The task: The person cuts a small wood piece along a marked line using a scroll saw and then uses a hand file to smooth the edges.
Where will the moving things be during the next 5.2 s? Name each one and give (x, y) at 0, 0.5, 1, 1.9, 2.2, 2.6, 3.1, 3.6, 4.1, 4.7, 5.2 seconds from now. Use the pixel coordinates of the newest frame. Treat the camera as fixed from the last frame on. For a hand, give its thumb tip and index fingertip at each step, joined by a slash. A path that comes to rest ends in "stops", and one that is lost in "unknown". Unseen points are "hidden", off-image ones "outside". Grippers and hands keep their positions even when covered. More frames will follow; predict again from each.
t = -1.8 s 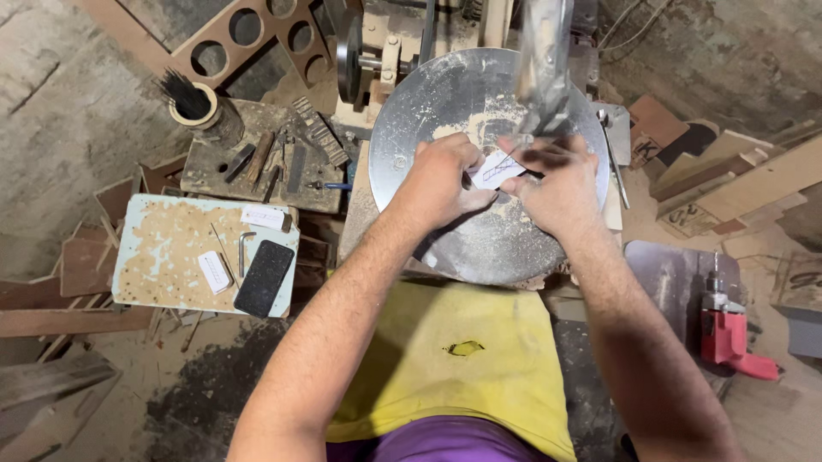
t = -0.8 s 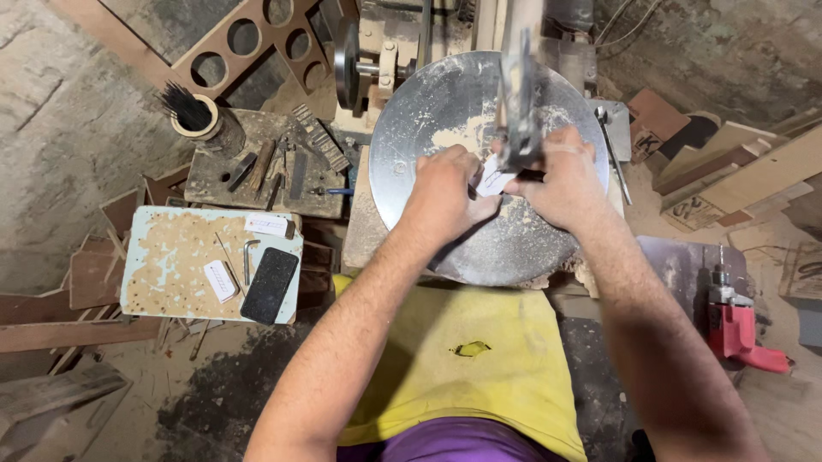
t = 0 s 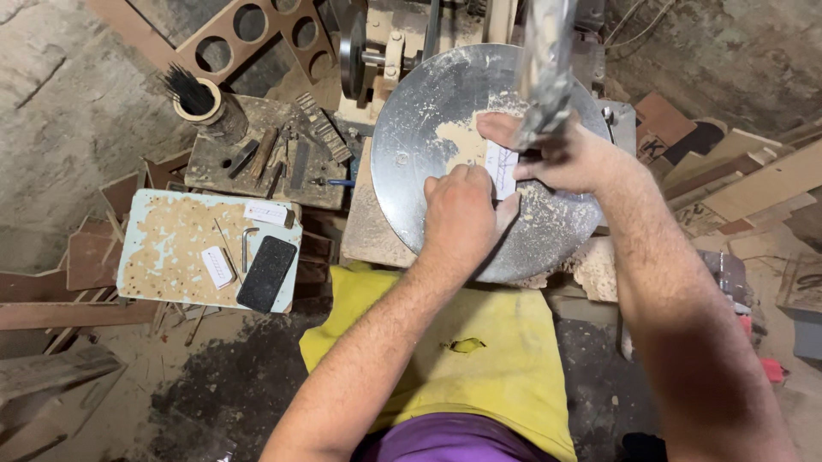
left hand: (515, 201)/(483, 191) (510, 202)/(481, 194) (497, 202)/(473, 191) (489, 195)/(476, 173) (490, 193)/(477, 170) (498, 203)/(477, 186) (512, 203)/(480, 194) (510, 206)/(477, 197) (495, 209)/(470, 193) (481, 201)/(471, 175) (482, 199)/(469, 175)
right hand: (500, 177)/(471, 123) (509, 180)/(496, 116) (509, 186)/(502, 136) (510, 182)/(526, 155) (503, 180)/(519, 151) (506, 182)/(495, 135) (503, 181)/(472, 129) (502, 185)/(485, 132) (504, 191)/(492, 137) (503, 187)/(506, 140) (500, 185)/(508, 143)

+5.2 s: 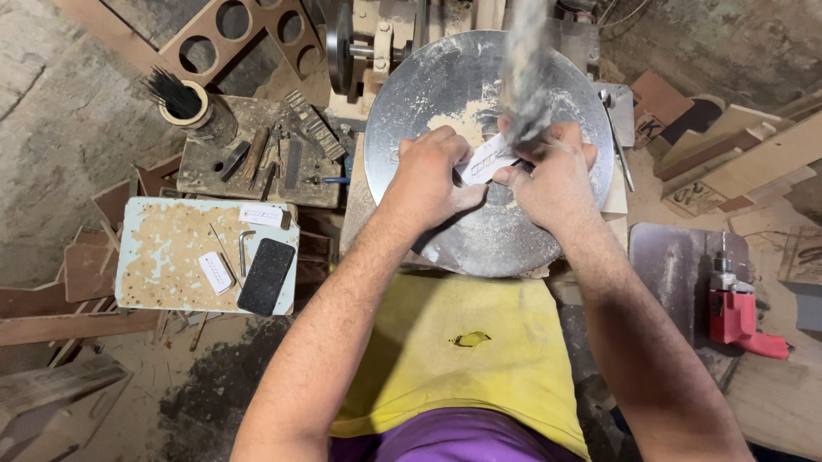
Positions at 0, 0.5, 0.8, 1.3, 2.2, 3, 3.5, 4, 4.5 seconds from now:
left hand: (477, 192)/(463, 168) (483, 184)/(469, 161) (485, 186)/(473, 164) (504, 193)/(476, 181) (500, 197)/(474, 188) (465, 191)/(459, 167) (471, 189)/(459, 169) (471, 186)/(463, 164) (472, 183)/(461, 163)
right hand: (496, 177)/(503, 133) (493, 175)/(504, 145) (496, 175)/(500, 141) (497, 185)/(479, 122) (494, 187)/(478, 131) (478, 183)/(488, 134) (485, 179)/(487, 130) (483, 178)/(488, 129) (487, 175)/(496, 136)

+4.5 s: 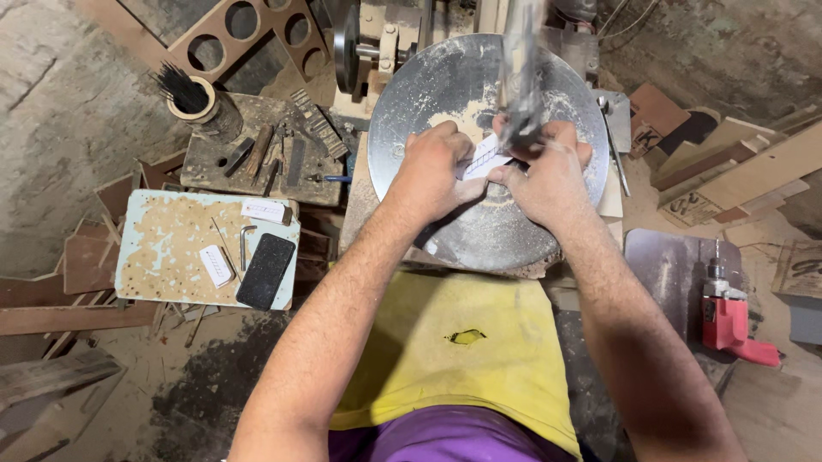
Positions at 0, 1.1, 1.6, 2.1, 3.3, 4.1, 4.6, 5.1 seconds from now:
small wood block with white paper pattern: (485, 159) (487, 167) (491, 169) stops
left hand: (477, 184)/(467, 164) (481, 196)/(467, 174) (491, 200)/(471, 188) (509, 201)/(478, 193) (495, 204)/(469, 192) (507, 209)/(478, 200) (507, 206)/(477, 196) (499, 203)/(472, 191)
right hand: (492, 176)/(501, 139) (503, 178)/(506, 158) (508, 176)/(522, 154) (503, 170)/(487, 139) (496, 176)/(489, 146) (512, 171)/(528, 121) (503, 174)/(490, 146) (507, 177)/(508, 140)

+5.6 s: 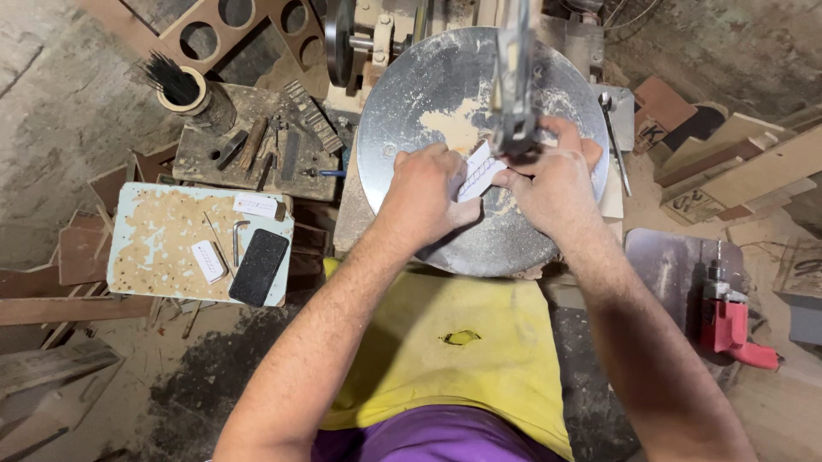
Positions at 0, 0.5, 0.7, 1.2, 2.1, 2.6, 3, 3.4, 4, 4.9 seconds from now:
scroll saw upper arm with metal blade clamp: (516, 100) (516, 100) (516, 100) (516, 100) (516, 100) (516, 100) (516, 100) (516, 100) (516, 100) outside
left hand: (478, 206)/(458, 187) (464, 194)/(462, 165) (464, 192)/(464, 166) (470, 189)/(465, 166) (480, 202)/(465, 174) (469, 202)/(461, 173) (501, 205)/(469, 188) (494, 207)/(468, 198) (494, 207)/(468, 199) (490, 197)/(469, 188)
right hand: (494, 180)/(504, 162) (496, 180)/(500, 151) (495, 180)/(501, 154) (500, 178)/(508, 156) (501, 177)/(500, 144) (497, 187)/(504, 154) (498, 181)/(492, 145) (503, 183)/(528, 135) (597, 208)/(601, 166) outside

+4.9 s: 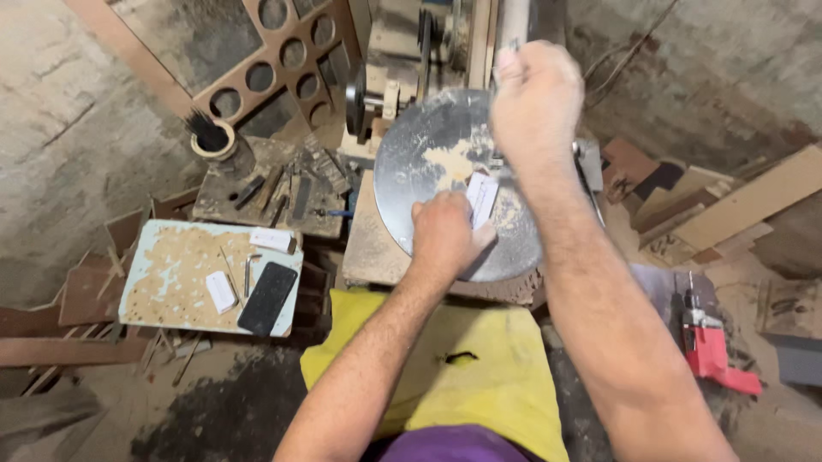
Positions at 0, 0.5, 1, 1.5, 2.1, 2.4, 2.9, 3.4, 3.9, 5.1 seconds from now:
small wood block with white paper pattern: (480, 200) (483, 202) (479, 212) (479, 212) (479, 212) (479, 212) (478, 197) (478, 197) (483, 196) (260, 273)
scroll saw upper arm with metal blade clamp: (511, 64) (518, 80) (530, 74) (527, 69) (529, 68) (527, 68) (524, 64) (553, 49) stops
left hand: (485, 226)/(466, 219) (491, 228)/(467, 217) (509, 179)/(488, 148) (497, 166)/(483, 160) (501, 164)/(485, 163) (503, 166)/(493, 164) (512, 228)/(456, 183) (481, 219)/(459, 208) (485, 224)/(461, 203) (279, 272)/(254, 277)
right hand: (513, 54)/(522, 62) (559, 41)/(542, 64) (569, 142)/(596, 116) (502, 102)/(540, 85) (510, 103)/(546, 82) (507, 98)/(547, 75) (538, 86)/(558, 92) (631, 71)/(623, 77) (503, 171)/(508, 163) (517, 236)/(526, 240)

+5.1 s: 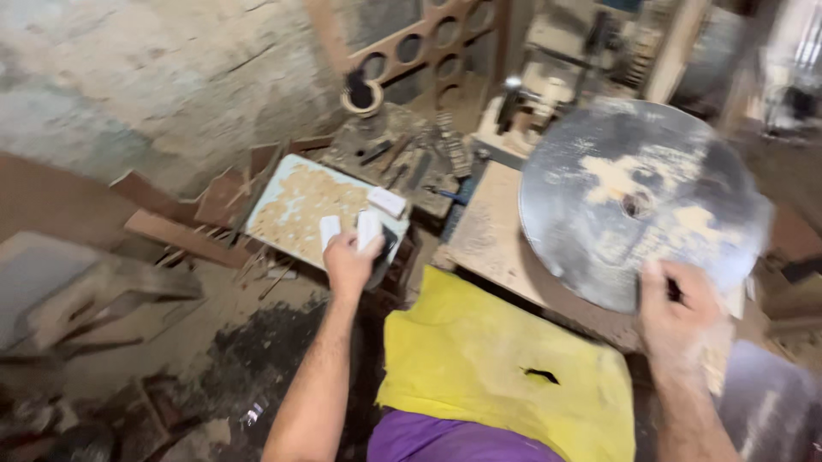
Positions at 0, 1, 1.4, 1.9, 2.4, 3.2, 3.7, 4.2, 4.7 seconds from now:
small wood block with white paper pattern: (369, 231) hidden hidden (420, 199) stops
small wood block with white paper pattern and black-marked underside: (387, 201) (386, 205) (405, 182) (669, 247) (700, 232) (718, 215) (721, 215) (723, 215) (713, 213)
thin scroll saw blade: hidden (679, 215) (679, 215) (679, 207) (679, 198) (688, 197) (691, 197) (687, 197) hidden
left hand: (383, 236)/(360, 233) (413, 204)/(372, 209) (420, 191)/(383, 177) (668, 291)/(668, 242) (672, 198)/(663, 178) (698, 196)/(681, 191) (699, 197)/(684, 192) (693, 197)/(680, 192) (690, 197)/(682, 190)
right hand: (649, 269)/(655, 276) (651, 276)/(659, 277) (640, 262)/(652, 261) (654, 271)/(677, 237) (729, 241)/(707, 215) (734, 226)/(727, 197) (737, 228)/(732, 199) (718, 232)/(739, 207) (708, 233)/(726, 204)

